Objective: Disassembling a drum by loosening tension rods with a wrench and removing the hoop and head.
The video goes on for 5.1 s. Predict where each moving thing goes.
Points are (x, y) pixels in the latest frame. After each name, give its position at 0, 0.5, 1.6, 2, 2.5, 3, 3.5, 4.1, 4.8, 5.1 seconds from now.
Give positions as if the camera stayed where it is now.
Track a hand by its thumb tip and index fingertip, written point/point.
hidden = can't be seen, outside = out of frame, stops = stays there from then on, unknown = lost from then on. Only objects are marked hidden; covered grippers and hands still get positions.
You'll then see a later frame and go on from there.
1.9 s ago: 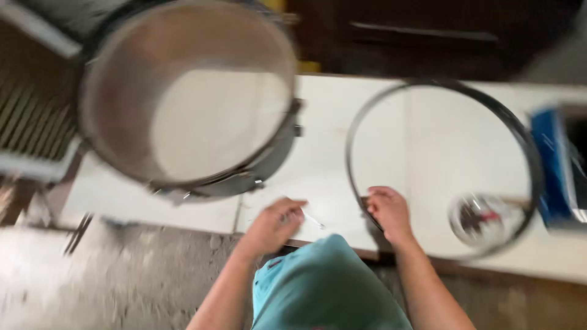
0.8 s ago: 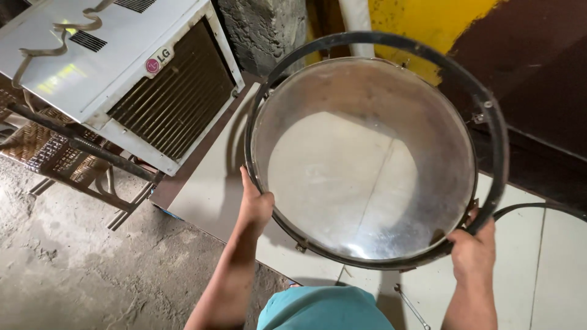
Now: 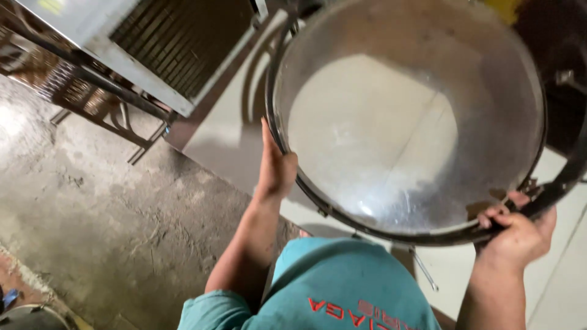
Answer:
drum with clear head: (408, 115) (408, 115) (408, 115) (408, 115) (408, 115) (408, 115) (408, 115) (408, 115) (403, 141) (396, 147)
black drum hoop: (436, 101) (429, 103) (399, 123) (394, 122) (382, 131) (386, 139) (399, 152) (396, 152) (420, 141) (420, 140)
metal tension rod with clamp: hidden hidden (322, 195) (347, 187) (358, 184) (351, 179) (341, 178) (341, 190) stops
left hand: (287, 158)/(267, 112) (297, 198)/(280, 170) (323, 217)/(321, 212) (326, 221)/(318, 208) (326, 220)/(318, 208) (329, 212)/(323, 201) (326, 211)/(322, 205) (273, 218)/(271, 209) (321, 189)/(318, 206) (321, 187)/(321, 206)

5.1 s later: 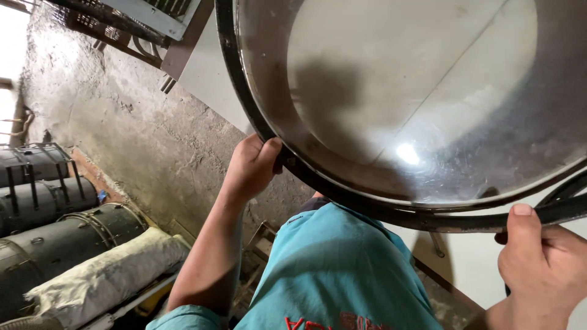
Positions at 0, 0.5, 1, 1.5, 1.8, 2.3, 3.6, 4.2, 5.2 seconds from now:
drum with clear head: (413, 87) (406, 92) (393, 93) (404, 104) (412, 138) (383, 38) stops
black drum hoop: (413, 82) (417, 87) (392, 90) (398, 113) (404, 162) (423, 138) (372, 72) (380, 68) (391, 60)
small steel wrench: (437, 245) (437, 245) (425, 225) (432, 226) (483, 268) (501, 248) (311, 206) (308, 201) (308, 200)
metal tension rod with clamp: (346, 137) (346, 137) (346, 137) (346, 137) (346, 137) (346, 137) (340, 183) (333, 182) (326, 191)
left hand: (277, 142)/(275, 164) (283, 144)/(275, 169) (277, 127)/(270, 166) (283, 143)/(284, 174) (303, 176)/(308, 193) (294, 208)/(310, 197) (305, 188)/(328, 188) (305, 192)/(331, 191) (306, 190)/(334, 191)
right hand: (526, 202)/(522, 257) (523, 198)/(520, 234) (425, 233)/(430, 230) (431, 234)/(448, 235) (469, 264)/(471, 263) (472, 211)/(480, 219) (299, 215)/(297, 203) (293, 203)/(292, 189) (297, 203)/(299, 191)

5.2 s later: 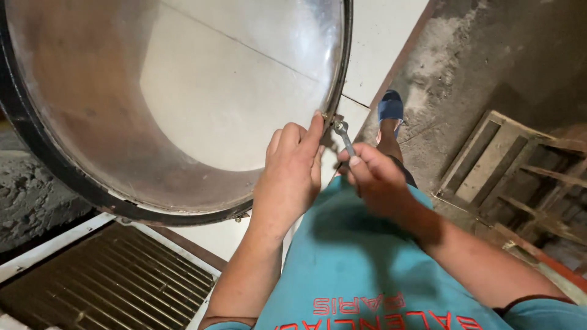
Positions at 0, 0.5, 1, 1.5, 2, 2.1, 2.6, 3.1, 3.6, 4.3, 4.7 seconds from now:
black drum hoop: (170, 82) (181, 80) (173, 89) (173, 95) (175, 89) (173, 86) (180, 102) (179, 102) (178, 90) (182, 101) (180, 94)
small steel wrench: (348, 143) (348, 107) (357, 134) (345, 137) (364, 84) (367, 103) (351, 136) (344, 102) (357, 128) (352, 114) (361, 113)
right hand: (354, 156)/(341, 154) (363, 82)/(378, 86) (369, 148)/(357, 149) (352, 153)/(339, 155) (379, 75)/(378, 79) (389, 93)/(380, 91) (367, 162)/(359, 140) (383, 84)/(346, 88) (382, 147)/(367, 132) (393, 142)/(360, 105) (406, 117)/(374, 103)

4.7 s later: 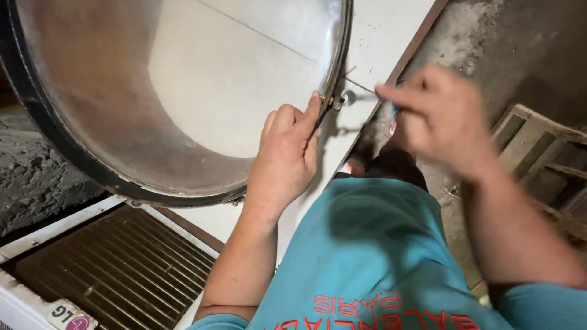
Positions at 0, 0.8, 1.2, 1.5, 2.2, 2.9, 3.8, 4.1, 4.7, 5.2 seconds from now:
black drum hoop: (172, 72) (177, 83) (175, 75) (175, 77) (175, 86) (174, 86) (179, 88) (175, 89) (173, 96) (172, 97)
small steel wrench: (365, 96) (354, 103) (369, 73) (355, 113) (345, 87) (352, 119) (346, 81) (366, 110) (349, 115) (362, 84)
right hand: (414, 101)/(379, 86) (386, 136)/(363, 99) (429, 72)/(374, 62) (381, 126)/(368, 118) (392, 91)/(349, 73) (379, 136)/(363, 124) (399, 59)/(351, 63) (397, 130)/(380, 113) (376, 145)/(362, 115) (420, 77)/(374, 69)

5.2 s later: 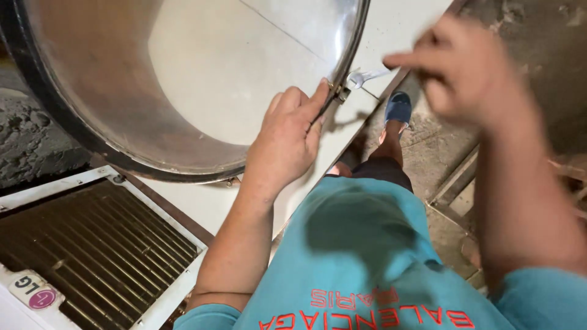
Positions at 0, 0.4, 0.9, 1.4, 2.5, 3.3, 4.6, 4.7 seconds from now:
black drum hoop: (182, 60) (183, 61) (183, 69) (182, 56) (186, 65) (180, 76) (189, 90) (187, 92)
small steel wrench: (371, 76) (364, 109) (363, 90) (375, 90) (385, 68) (360, 131) (346, 124) (348, 123)
left hand: (318, 119)/(327, 82) (322, 118)/(328, 83) (323, 119)/(328, 85) (320, 120)/(327, 82) (319, 121)/(327, 83) (322, 120)/(327, 86) (298, 154)/(295, 124) (296, 155)/(292, 126)
right hand: (428, 77)/(386, 63) (387, 129)/(377, 113) (401, 99)/(373, 83) (417, 109)/(391, 87) (394, 71)/(380, 52) (352, 115)/(352, 90) (348, 97)/(350, 92) (346, 98)/(351, 92)

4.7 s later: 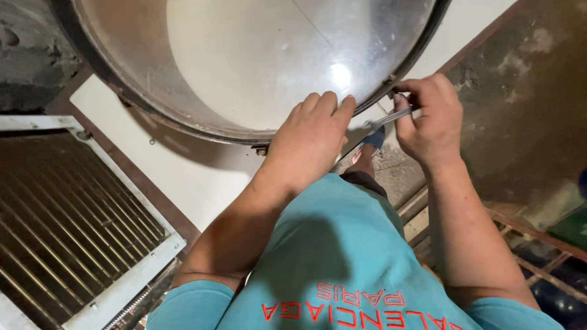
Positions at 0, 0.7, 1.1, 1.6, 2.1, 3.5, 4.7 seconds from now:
black drum hoop: (250, 44) (279, 55) (283, 55) (281, 51) (281, 49) (297, 45) (298, 52)
small steel wrench: (390, 118) (411, 95) (402, 98) (409, 99) (407, 63) (416, 22) (411, 44)
left hand: (340, 137)/(349, 105) (340, 126)/(341, 118) (339, 123)/(340, 123) (334, 125)/(335, 126) (343, 122)/(345, 133) (331, 126)/(345, 113) (336, 116)/(342, 114)
right hand: (394, 95)/(402, 90) (410, 92)/(410, 87) (409, 91)/(412, 89) (403, 111)/(417, 86) (444, 45)/(422, 56) (416, 13)/(406, 8) (418, 21)/(422, 23)

